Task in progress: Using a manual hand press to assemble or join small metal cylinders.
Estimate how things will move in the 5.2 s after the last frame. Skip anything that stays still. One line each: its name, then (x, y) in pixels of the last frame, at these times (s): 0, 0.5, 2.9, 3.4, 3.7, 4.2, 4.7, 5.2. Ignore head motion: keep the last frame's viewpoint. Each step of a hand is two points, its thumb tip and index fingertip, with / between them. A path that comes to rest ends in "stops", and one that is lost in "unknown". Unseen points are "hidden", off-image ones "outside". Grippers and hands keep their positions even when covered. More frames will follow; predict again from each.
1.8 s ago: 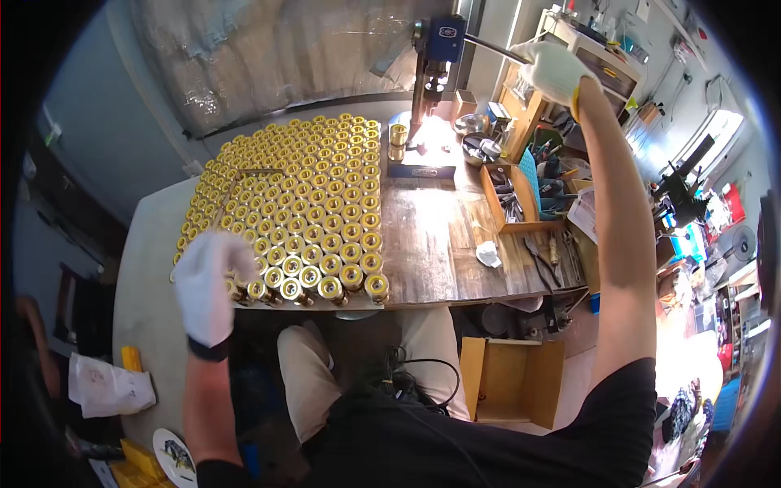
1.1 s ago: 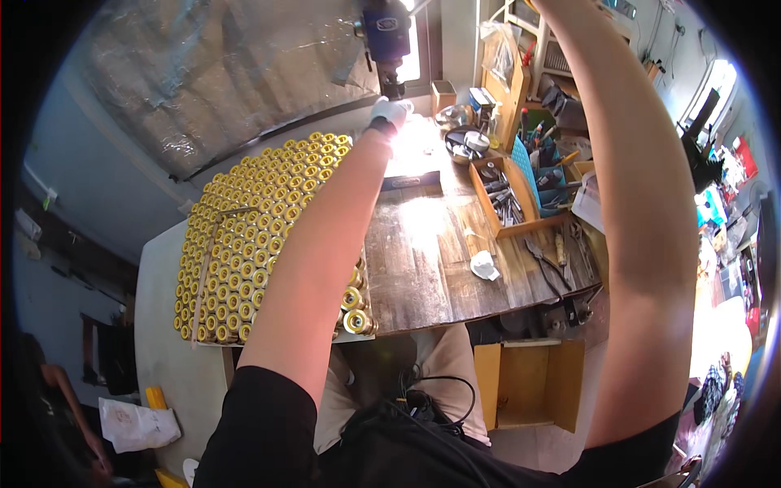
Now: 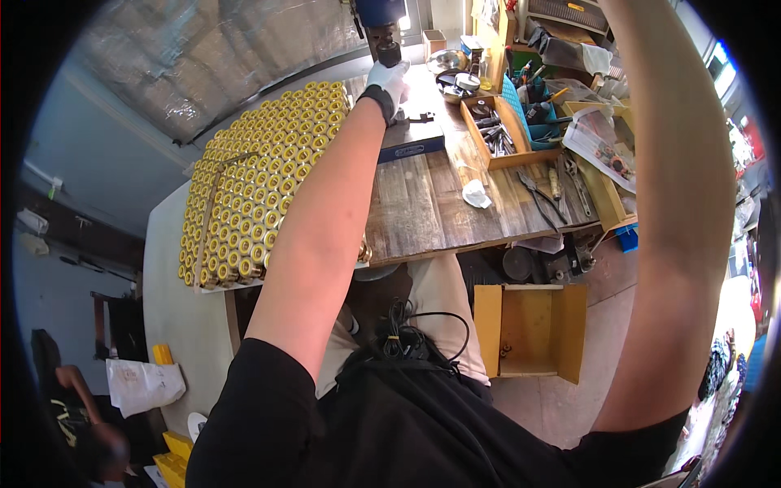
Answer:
metal press lever with red knob: hidden hidden hidden hidden hidden (498, 78) (489, 91) (533, 58)
brass cylinder fitting: hidden hidden (381, 176) (413, 153) (406, 161) stops
left hand: (409, 59)/(406, 67) (411, 90)/(409, 85) (377, 178)/(366, 163) (424, 154)/(404, 131) (396, 179)/(376, 141) (622, 289)/(622, 220) (608, 247)/(585, 204) (384, 284)/(377, 250)

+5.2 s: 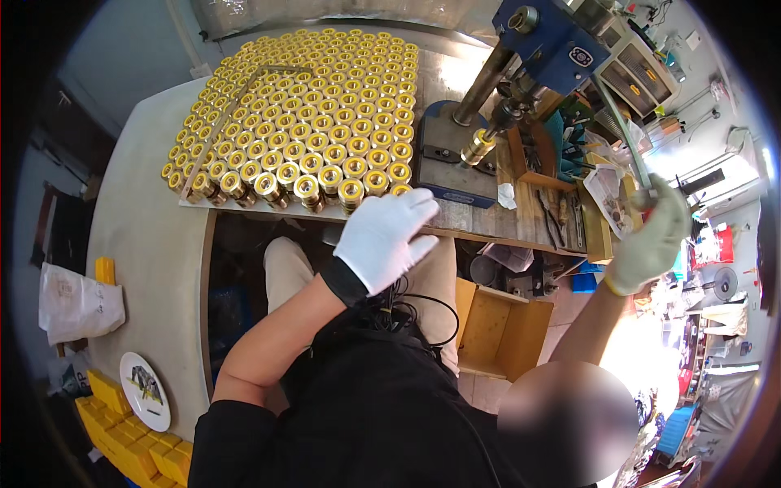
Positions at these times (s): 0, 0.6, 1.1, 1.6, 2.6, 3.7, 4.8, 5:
metal press lever with red knob: (624, 132) (670, 52) (670, 52) (670, 52) hidden (655, 73) (611, 139) (666, 101)
brass cylinder fitting: (478, 148) (478, 148) (481, 147) (406, 127) (341, 99) stops
brass cylinder fitting: (400, 193) (391, 209) (384, 222) (377, 237) (454, 148) (478, 147) stops
left hand: (434, 246)/(440, 212) (395, 224)/(412, 205) (380, 242)/(372, 219) (367, 263)/(359, 237) (444, 157)/(443, 135) (435, 275)/(441, 240) (435, 274)/(436, 234) (364, 216)/(354, 183)
right hand: (659, 198)/(663, 176) (518, 135)/(530, 121) (475, 143)/(495, 140) (400, 128)/(420, 111) (472, 269)/(468, 258) (713, 87)/(713, 89) (630, 197)/(641, 178) (722, 145)/(723, 128)

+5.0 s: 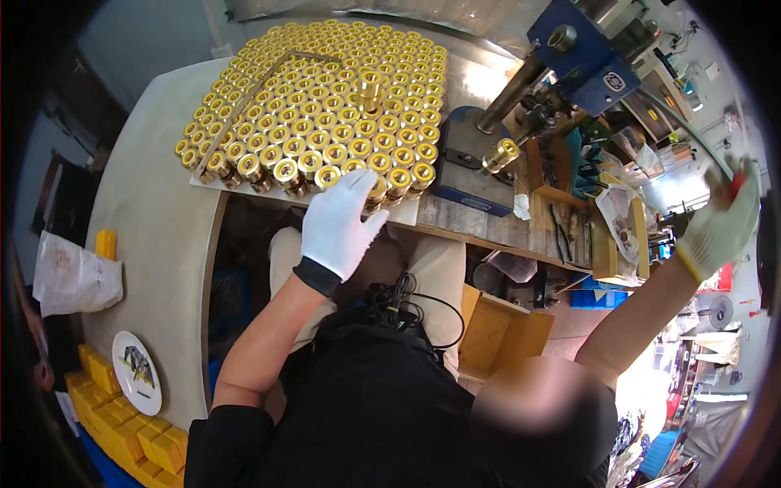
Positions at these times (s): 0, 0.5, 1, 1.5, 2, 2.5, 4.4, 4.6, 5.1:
metal press lever with red knob: (687, 129) (695, 81) (695, 81) (695, 81) (695, 81) (695, 81) (627, 150) (601, 151) (645, 158)
brass cylinder fitting: (500, 156) (499, 153) (501, 158) (489, 159) (395, 94) stops
brass cylinder fitting: (373, 193) (365, 205) (358, 215) (353, 223) (364, 233) (462, 166) (498, 155) stops
left hand: (380, 213)/(373, 178) (372, 212)/(375, 187) (354, 234)/(344, 212) (348, 245)/(333, 223) (355, 262)/(339, 234) (451, 176)/(448, 154) (654, 304)/(662, 265) (628, 281)/(629, 246) (429, 242)/(451, 221)
right hand: (734, 176)/(736, 159) (494, 157)/(514, 146) (495, 152)/(513, 149) (489, 156)/(502, 147) (391, 90)/(410, 73) (476, 255)/(476, 241) (607, 188)/(631, 167) (582, 190)/(608, 181) (667, 220)/(665, 201)

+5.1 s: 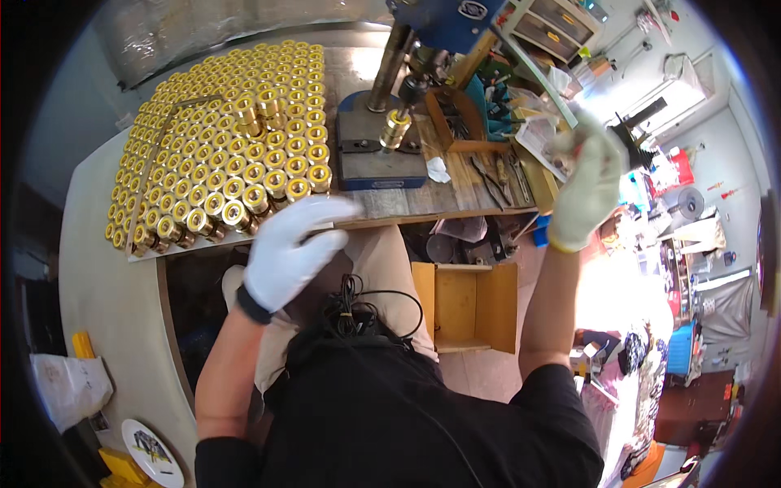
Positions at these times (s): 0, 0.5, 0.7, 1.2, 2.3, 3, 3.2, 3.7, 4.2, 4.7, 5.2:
metal press lever with red knob: (539, 76) hidden hidden hidden hidden outside stops
brass cylinder fitting: (394, 129) (394, 129) (394, 129) (394, 129) (394, 129) (395, 129) (398, 127) (301, 145) (262, 132) (265, 128) (199, 147)
left hand: (339, 241)/(353, 213) (255, 319)/(264, 312) (248, 322)/(258, 317) (266, 314)/(276, 307) (267, 323)/(271, 311) (274, 323)/(277, 309) (268, 326)/(272, 314) (284, 314)/(287, 304) (263, 268)/(259, 250) (255, 142)/(276, 114) (205, 158)/(208, 134)
right hand: (584, 128)/(577, 110) (560, 64)/(552, 43) (515, 129)/(515, 113) (469, 234)/(469, 222) (402, 254)/(400, 244) (386, 129)/(408, 116) (391, 121)/(411, 114) (290, 154)/(310, 128) (322, 170)/(328, 156) (403, 193)/(407, 198) (415, 196)/(416, 203)

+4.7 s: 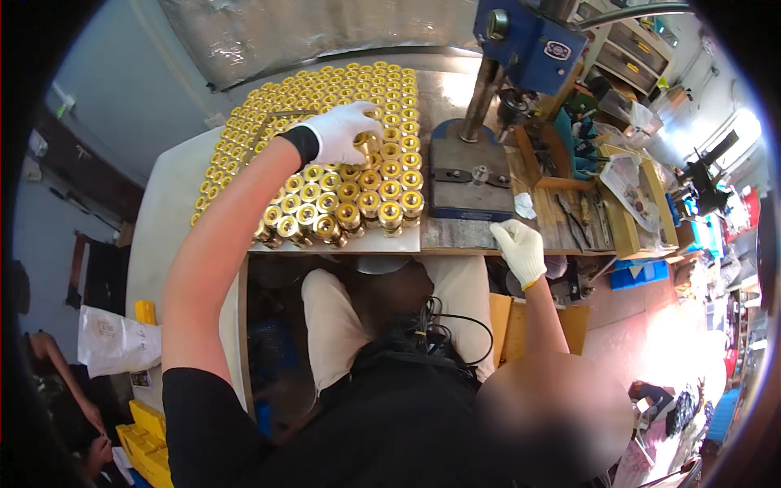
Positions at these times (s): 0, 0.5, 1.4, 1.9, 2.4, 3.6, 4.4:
brass cylinder fitting: (367, 149) (305, 159) (172, 201) (167, 195) (163, 188) stops
brass cylinder fitting: (330, 231) (330, 231) (330, 231) (330, 231) (330, 231) (330, 254) (462, 165)
left hand: (356, 159)/(378, 136) (307, 169)/(312, 147) (175, 200)/(172, 190) (166, 187)/(161, 175) (134, 176)/(122, 171) (329, 266)/(313, 246) (461, 166)/(454, 150)
right hand: (494, 227)/(497, 232) (505, 231)/(505, 238) (522, 234)/(524, 244) (533, 242)/(537, 254) (507, 235)/(512, 240) (495, 235)/(499, 234) (488, 235)/(491, 236)

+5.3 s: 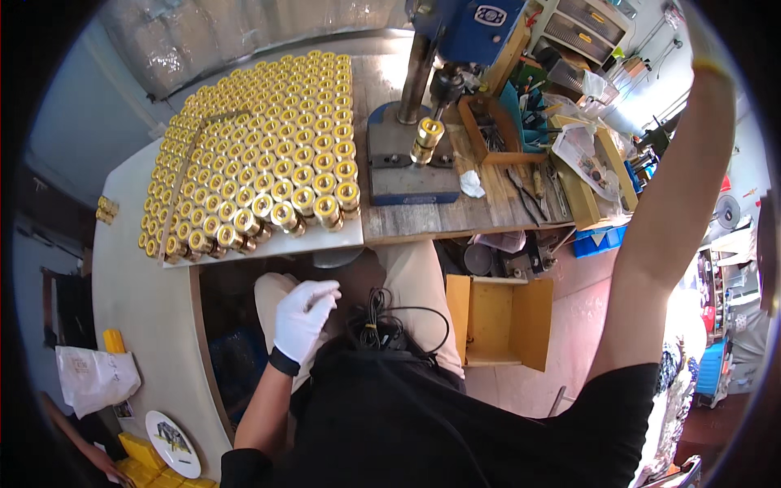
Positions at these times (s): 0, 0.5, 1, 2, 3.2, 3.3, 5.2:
metal press lever with red knob: hidden (575, 89) (528, 90) outside outside outside outside
brass cylinder fitting: (426, 140) (426, 140) (426, 140) (426, 140) (303, 142) (302, 139) (297, 143)
brass cylinder fitting: (287, 218) (287, 218) (287, 218) (282, 223) (291, 264) (291, 261) (425, 142)
left hand: (329, 299)/(334, 286) (345, 231)/(356, 223) (585, 236)/(573, 189) (293, 234)/(284, 222) (289, 281)/(267, 263) (288, 282)/(265, 263) (329, 305)/(332, 293)

